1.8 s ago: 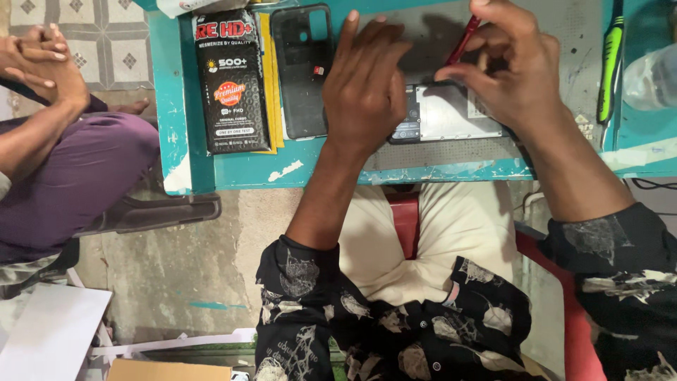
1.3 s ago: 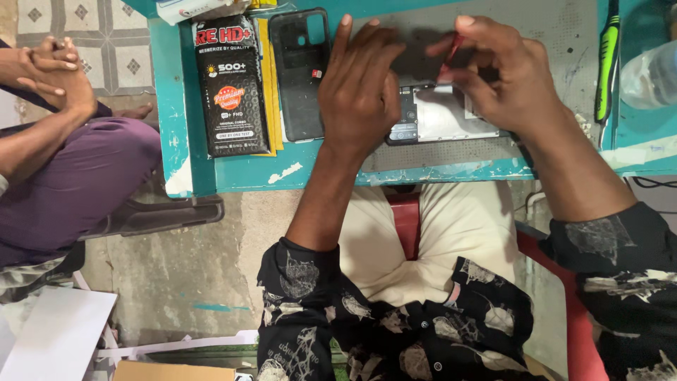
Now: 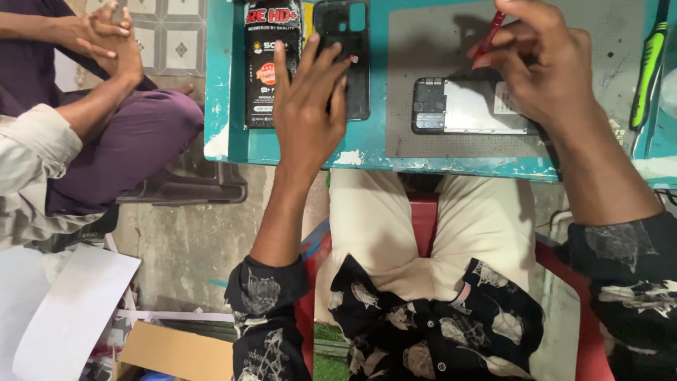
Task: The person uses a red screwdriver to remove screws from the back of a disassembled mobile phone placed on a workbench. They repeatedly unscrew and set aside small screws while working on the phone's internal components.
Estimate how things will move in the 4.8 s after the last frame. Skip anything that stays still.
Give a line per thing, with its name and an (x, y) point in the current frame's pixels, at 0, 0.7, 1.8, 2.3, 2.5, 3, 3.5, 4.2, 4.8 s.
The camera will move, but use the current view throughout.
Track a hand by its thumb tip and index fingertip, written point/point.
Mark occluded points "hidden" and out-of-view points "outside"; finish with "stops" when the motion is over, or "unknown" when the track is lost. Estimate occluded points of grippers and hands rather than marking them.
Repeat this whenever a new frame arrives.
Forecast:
red screwdriver: (488, 39) (489, 40) (490, 36) (502, 206) (492, 213) (490, 216) (483, 219) (480, 218) (479, 215)
left hand: (335, 78)/(345, 62) (354, 89)/(356, 86) (370, 88)/(365, 81) (435, 199)/(438, 203) (439, 205)/(443, 210) (440, 207)/(443, 212) (437, 208)/(440, 213) stops
right hand: (487, 50)/(506, 9) (493, 45)/(510, 12) (491, 45)/(518, 3) (554, 205)/(487, 201) (533, 209)/(469, 207) (538, 214)/(469, 210) (528, 220)/(465, 214) (515, 221)/(463, 219) (478, 224)/(491, 213)

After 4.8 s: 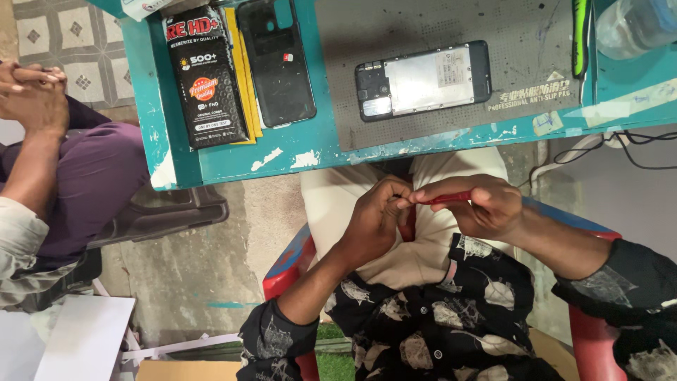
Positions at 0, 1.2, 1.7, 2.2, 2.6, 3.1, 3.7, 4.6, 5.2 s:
red screwdriver: (446, 198) (455, 123) (405, 49) (397, 60) (397, 64) (394, 61) (395, 58) (403, 57) (444, 33)
left hand: (405, 198)/(410, 201) (411, 142)/(412, 128) (357, 96)/(386, 81) (363, 92)/(391, 81) (345, 89)/(368, 70) (302, 104)/(310, 81) (295, 97)/(297, 72) (294, 58)/(293, 47) (304, 60)/(299, 60)
right hand: (448, 206)/(456, 195) (447, 127)/(481, 109) (404, 53)/(418, 14) (403, 64)/(407, 26) (390, 83)/(401, 34) (405, 69)/(396, 29) (400, 68)/(399, 26) (413, 59)/(410, 22) (445, 43)/outside

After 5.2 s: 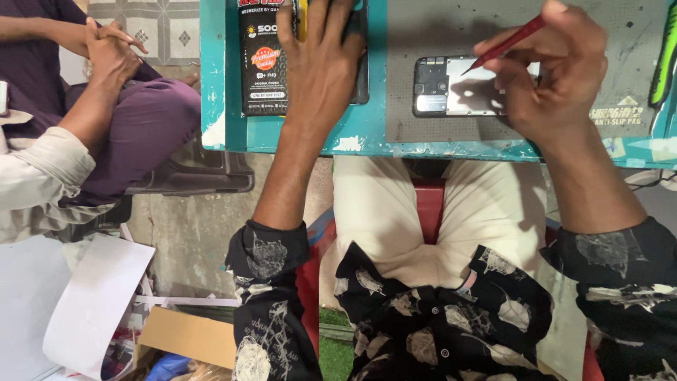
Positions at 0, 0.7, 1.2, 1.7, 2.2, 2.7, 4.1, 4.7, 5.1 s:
red screwdriver: (506, 44) (595, 37) (586, 53) (589, 50) (591, 56) (583, 75) (591, 71) (610, 21) (628, 13)
left hand: (356, 50)/(351, 49) (333, 76)/(337, 59) (318, 64)/(317, 50) (320, 65)/(327, 57) (400, 91)/(397, 84) (482, 93)/(475, 91) (488, 93)/(491, 85) (530, 60)/(528, 51) (503, 65)/(547, 45)
right hand: (503, 55)/(551, 6) (567, 51)/(643, 29) (577, 68)/(569, 70) (565, 68)/(573, 65) (560, 74)/(663, 40) (547, 85)/(647, 63) (555, 77)/(668, 52) (573, 37)/outside (611, 26)/outside

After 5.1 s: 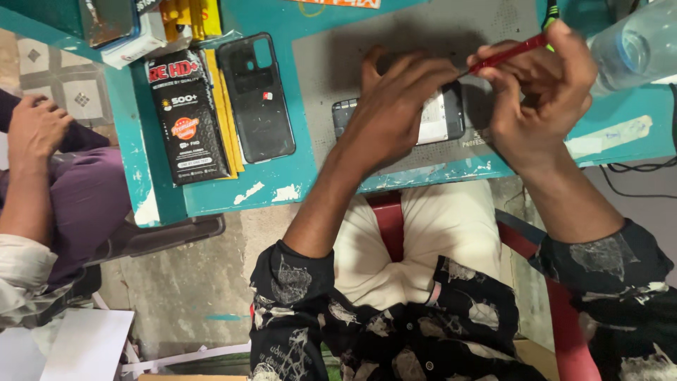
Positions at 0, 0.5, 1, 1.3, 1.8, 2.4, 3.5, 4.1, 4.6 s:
red screwdriver: (507, 54) (503, 46) (481, 73) (474, 84) (479, 116) (477, 126) (474, 116) (472, 124) (469, 123)
left hand: (420, 96)/(455, 74) (406, 101)/(460, 74) (419, 107)/(447, 103) (426, 107)/(450, 105) (428, 134)/(441, 131) (424, 138)/(446, 138) (417, 143)/(430, 144) (409, 141)/(433, 138) (438, 146)/(436, 142)
right hand: (501, 60)/(554, 29) (497, 52)/(549, 16) (480, 76)/(517, 40) (486, 87)/(515, 56) (485, 115)/(517, 96) (486, 123)/(508, 109) (479, 125)/(498, 99) (475, 132)/(499, 108) (471, 128)/(493, 107)

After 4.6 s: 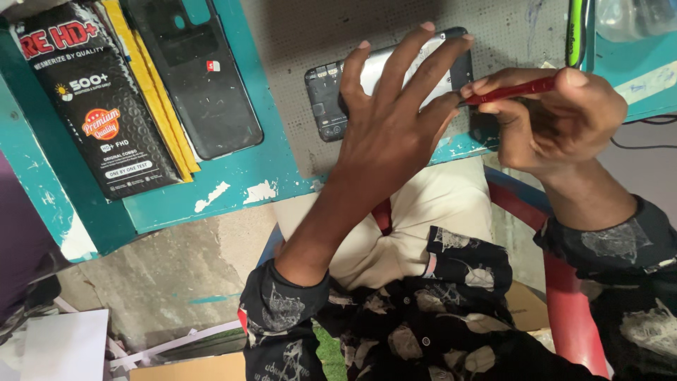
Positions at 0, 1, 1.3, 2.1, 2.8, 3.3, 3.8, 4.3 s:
red screwdriver: (509, 91) (555, 72) (557, 80) (479, 200) (493, 226) (475, 251) (473, 126) (476, 113)
left hand: (450, 113)/(448, 108) (431, 102)/(422, 88) (428, 127)/(412, 116) (407, 221)/(391, 218) (397, 238)/(389, 243) (405, 235)/(392, 244) (413, 140)/(398, 129) (368, 138)/(400, 111)
right hand: (502, 91)/(562, 73) (543, 69)/(548, 57) (540, 81)/(549, 71) (538, 195)/(454, 191) (552, 237)/(462, 211) (495, 252)/(456, 213) (472, 113)/(531, 119) (480, 97)/(537, 96)

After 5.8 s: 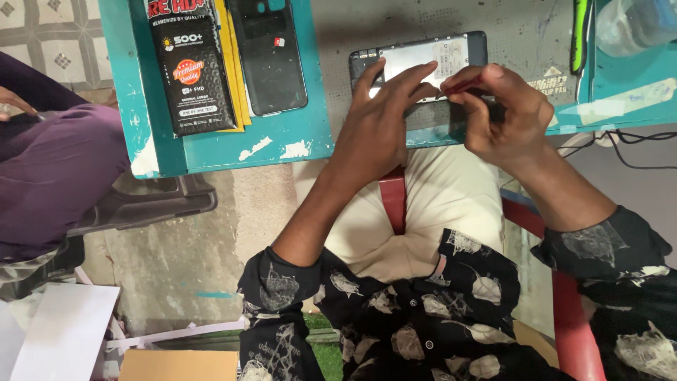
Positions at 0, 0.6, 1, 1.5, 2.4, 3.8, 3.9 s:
red screwdriver: (463, 87) (463, 81) (464, 78) (450, 89) (476, 68) (447, 83) (445, 85)
left hand: (399, 108)/(426, 61) (368, 206)/(381, 198) (374, 205)/(388, 196) (375, 207)/(389, 200) (383, 205)/(391, 198) (372, 204)/(386, 199) (372, 202)/(385, 198)
right hand: (469, 87)/(492, 65) (458, 85)/(486, 55) (450, 89)/(485, 50) (443, 106)/(453, 64) (480, 77)/(475, 80) (443, 106)/(452, 64) (446, 97)/(448, 60)

